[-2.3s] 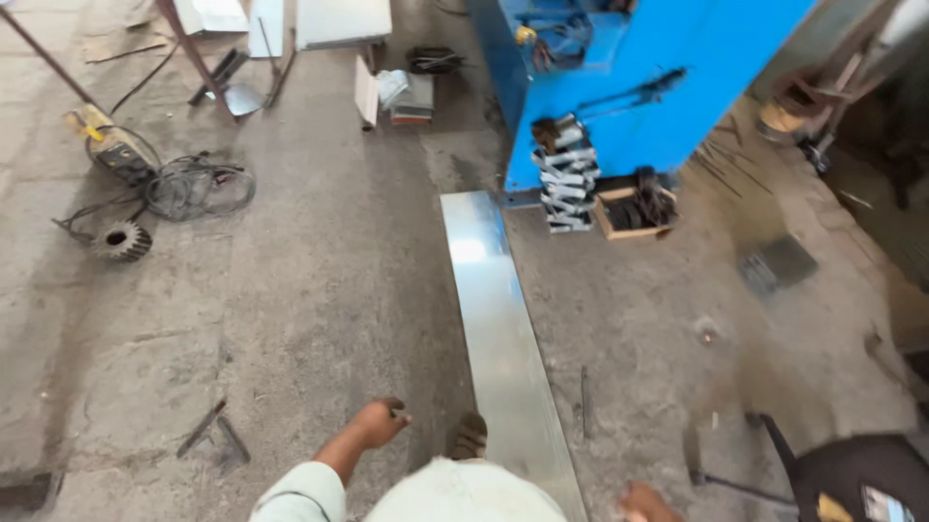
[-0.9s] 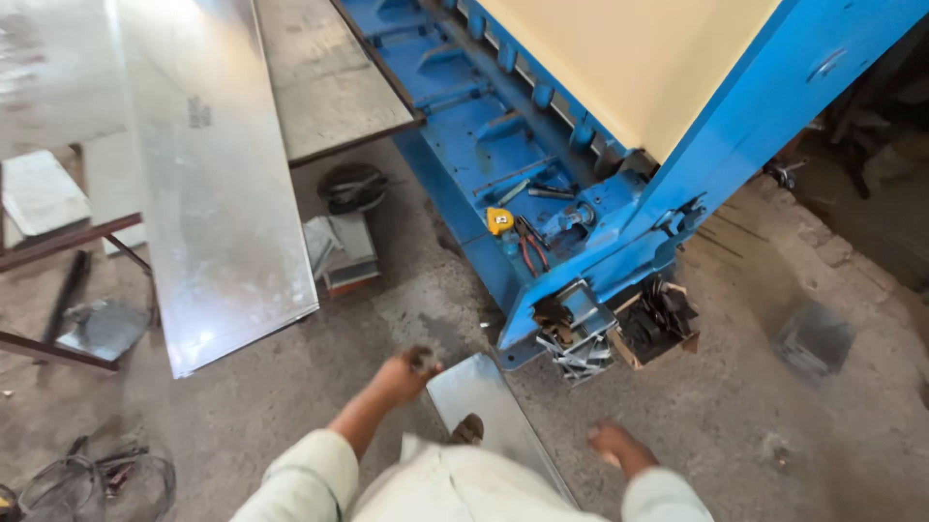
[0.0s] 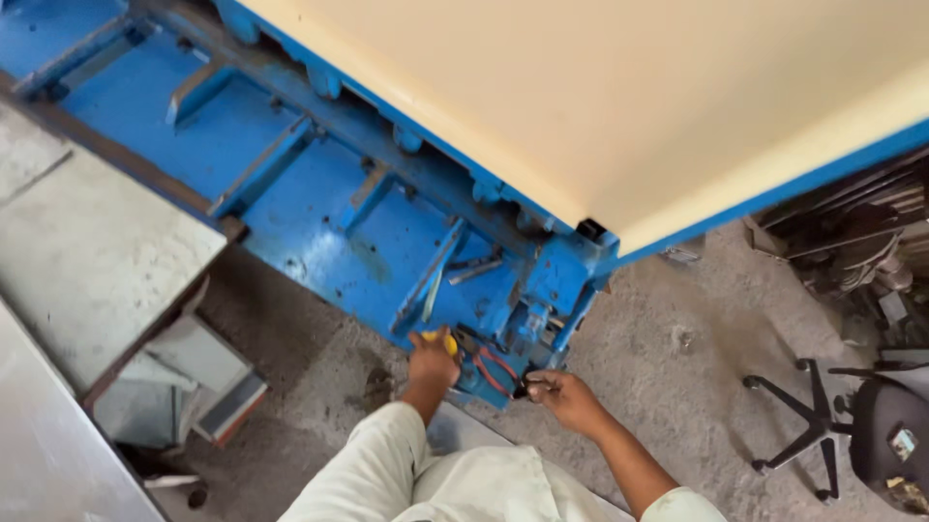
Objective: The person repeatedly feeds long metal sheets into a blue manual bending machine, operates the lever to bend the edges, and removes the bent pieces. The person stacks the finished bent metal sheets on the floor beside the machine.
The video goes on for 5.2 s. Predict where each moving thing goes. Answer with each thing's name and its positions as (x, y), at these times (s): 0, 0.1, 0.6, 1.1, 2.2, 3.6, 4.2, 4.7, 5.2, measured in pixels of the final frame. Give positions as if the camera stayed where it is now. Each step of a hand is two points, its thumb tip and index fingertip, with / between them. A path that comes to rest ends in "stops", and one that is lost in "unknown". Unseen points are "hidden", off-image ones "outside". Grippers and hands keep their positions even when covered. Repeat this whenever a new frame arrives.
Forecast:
yellow tape measure: (441, 341) (442, 340) (430, 342) (372, 355) (396, 309) (369, 291) (500, 317) (570, 341) (594, 354)
left hand: (462, 352)/(444, 323) (459, 360)/(452, 330) (438, 351)/(438, 329) (368, 370)/(369, 365) (406, 292)/(402, 289) (391, 277)/(349, 260) (510, 339)/(478, 286) (554, 347)/(528, 308) (545, 327)/(527, 304)
right hand: (530, 390)/(526, 378) (514, 376)/(512, 366) (450, 329)/(447, 325) (464, 258)/(467, 251) (474, 331)/(471, 330) (484, 326)/(482, 324) (564, 315)/(575, 286) (623, 323)/(648, 281) (578, 371)/(571, 337)

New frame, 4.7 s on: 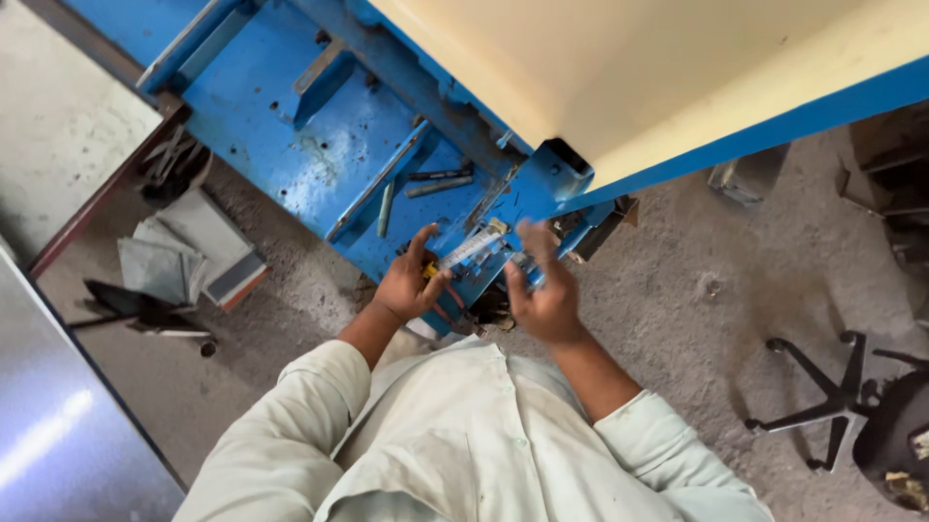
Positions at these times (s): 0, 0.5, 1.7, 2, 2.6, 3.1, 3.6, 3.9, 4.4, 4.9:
yellow tape measure: (431, 271) (440, 292) (423, 210) (408, 184) (403, 188) (403, 188) (403, 188) (403, 188) hidden hidden
long galvanized metal sheet with printed logo: (65, 406) (65, 406) (65, 406) (65, 406) (65, 406) outside outside (43, 197) (246, 26) (350, 5)
left hand: (447, 275)/(431, 226) (436, 251)/(433, 222) (444, 223)/(422, 191) (444, 223)/(435, 185) (151, 389)/(151, 385) (114, 453)/(90, 458) (181, 396)/(188, 404) (280, 335)/(284, 337) (388, 197)/(389, 201) (433, 157)/(429, 152)
right hand: (504, 264)/(535, 219) (459, 306)/(458, 268) (493, 334)/(492, 318) (479, 335)/(480, 317) (341, 345)/(344, 336) (214, 368)/(231, 366) (284, 307)/(289, 308) (388, 241)/(392, 230) (494, 165)/(500, 166) (499, 146)/(505, 151)

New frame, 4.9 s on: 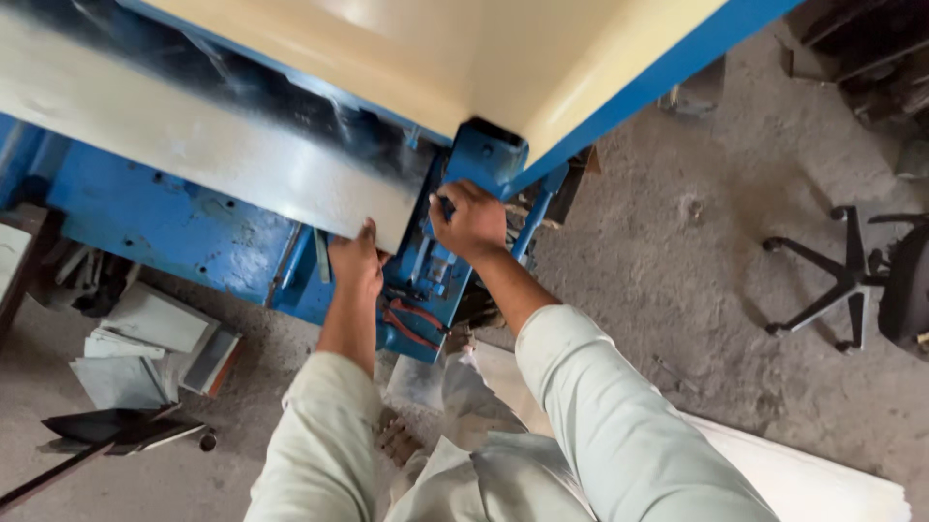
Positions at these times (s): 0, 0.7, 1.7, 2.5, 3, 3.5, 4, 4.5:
long galvanized metal sheet with printed logo: (196, 128) (230, 135) (183, 134) (213, 143) (183, 138) (182, 138) (191, 143) (198, 136)
left hand: (372, 222)/(367, 216) (363, 237)/(367, 244) (367, 240)/(367, 256) (367, 239)/(370, 257) (367, 239)/(367, 257) (372, 236)/(366, 255) (373, 238)/(373, 256) (370, 236)/(372, 252)

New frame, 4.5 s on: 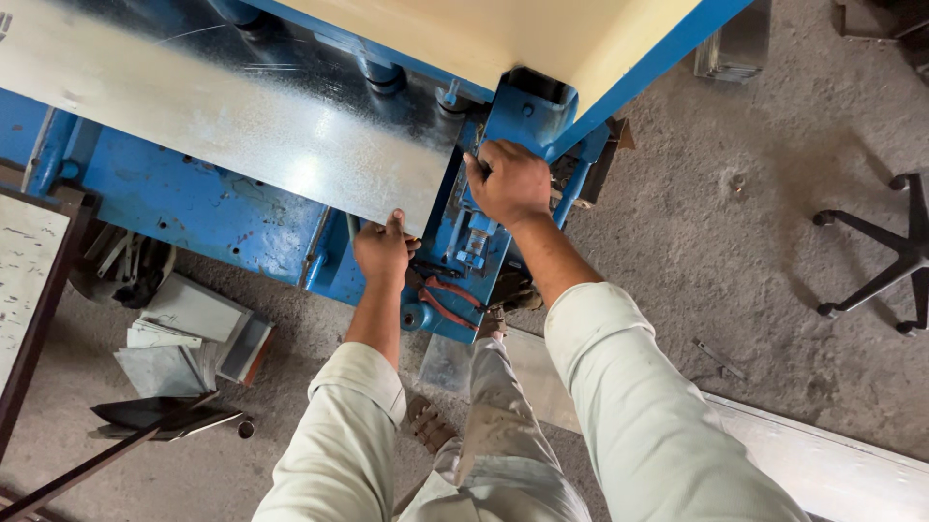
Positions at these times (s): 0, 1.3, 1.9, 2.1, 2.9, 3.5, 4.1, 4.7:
long galvanized metal sheet with printed logo: (218, 101) (289, 121) (300, 122) (305, 126) (302, 121) (286, 114) (277, 120) (260, 107)
left hand: (400, 210)/(402, 227) (416, 215)/(421, 214) (418, 208)/(426, 212) (418, 210)/(426, 211) (425, 206)/(433, 223) (427, 206)/(427, 242) stops

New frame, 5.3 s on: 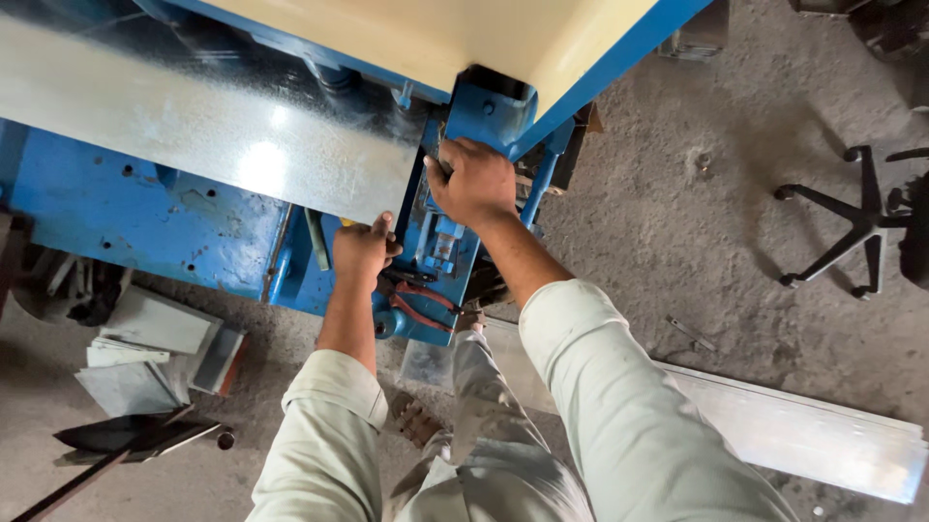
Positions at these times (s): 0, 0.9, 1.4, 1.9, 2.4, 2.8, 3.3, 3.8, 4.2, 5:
long galvanized metal sheet with printed logo: (203, 119) (197, 103) (192, 102) (188, 103) (176, 116) (134, 178) (147, 189) (99, 208) outside (84, 454)
left hand: (389, 214)/(391, 238) (391, 211)/(391, 233) (389, 211)/(391, 234) (388, 212)/(390, 234) (374, 225)/(383, 250) (339, 311)/(343, 343) (333, 309)/(341, 311) (301, 360)/(309, 352) (315, 520)/(332, 496) outside
right hand: (428, 160)/(452, 172) (431, 159)/(449, 166) (431, 161)/(449, 169) (428, 162)/(448, 171) (426, 164)/(448, 173) (423, 163)/(448, 174) (421, 170)/(446, 183) (439, 161)/(465, 160) (417, 273)/(416, 257) (523, 477)/(498, 450)

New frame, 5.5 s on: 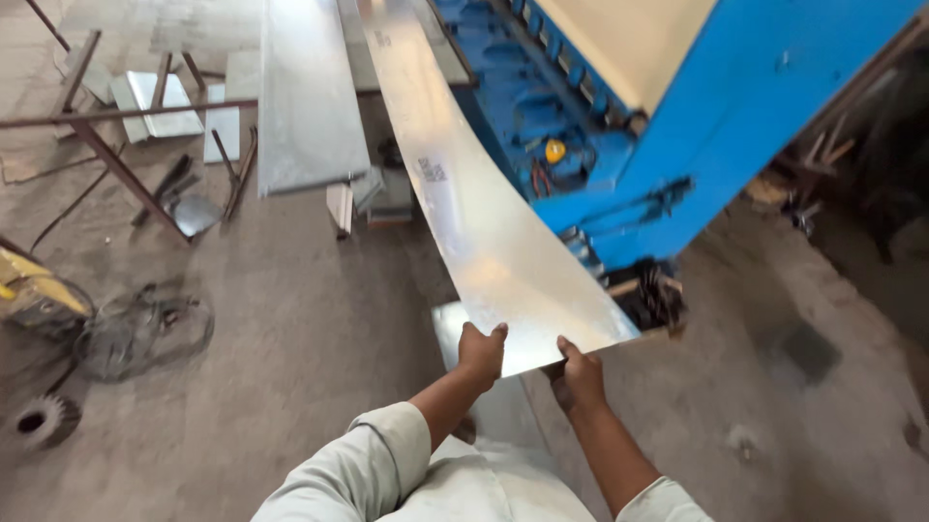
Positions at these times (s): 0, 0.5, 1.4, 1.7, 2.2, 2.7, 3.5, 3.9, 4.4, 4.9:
long galvanized metal sheet with printed logo: (457, 181) (502, 338) outside outside outside (510, 389) stops
left hand: (504, 326)/(486, 331) (569, 521)/(543, 509) outside outside outside outside outside outside outside (348, 319)/(352, 320)
right hand: (562, 337)/(555, 330) outside outside outside outside outside outside outside (576, 461)/(563, 442) (494, 318)/(487, 313)

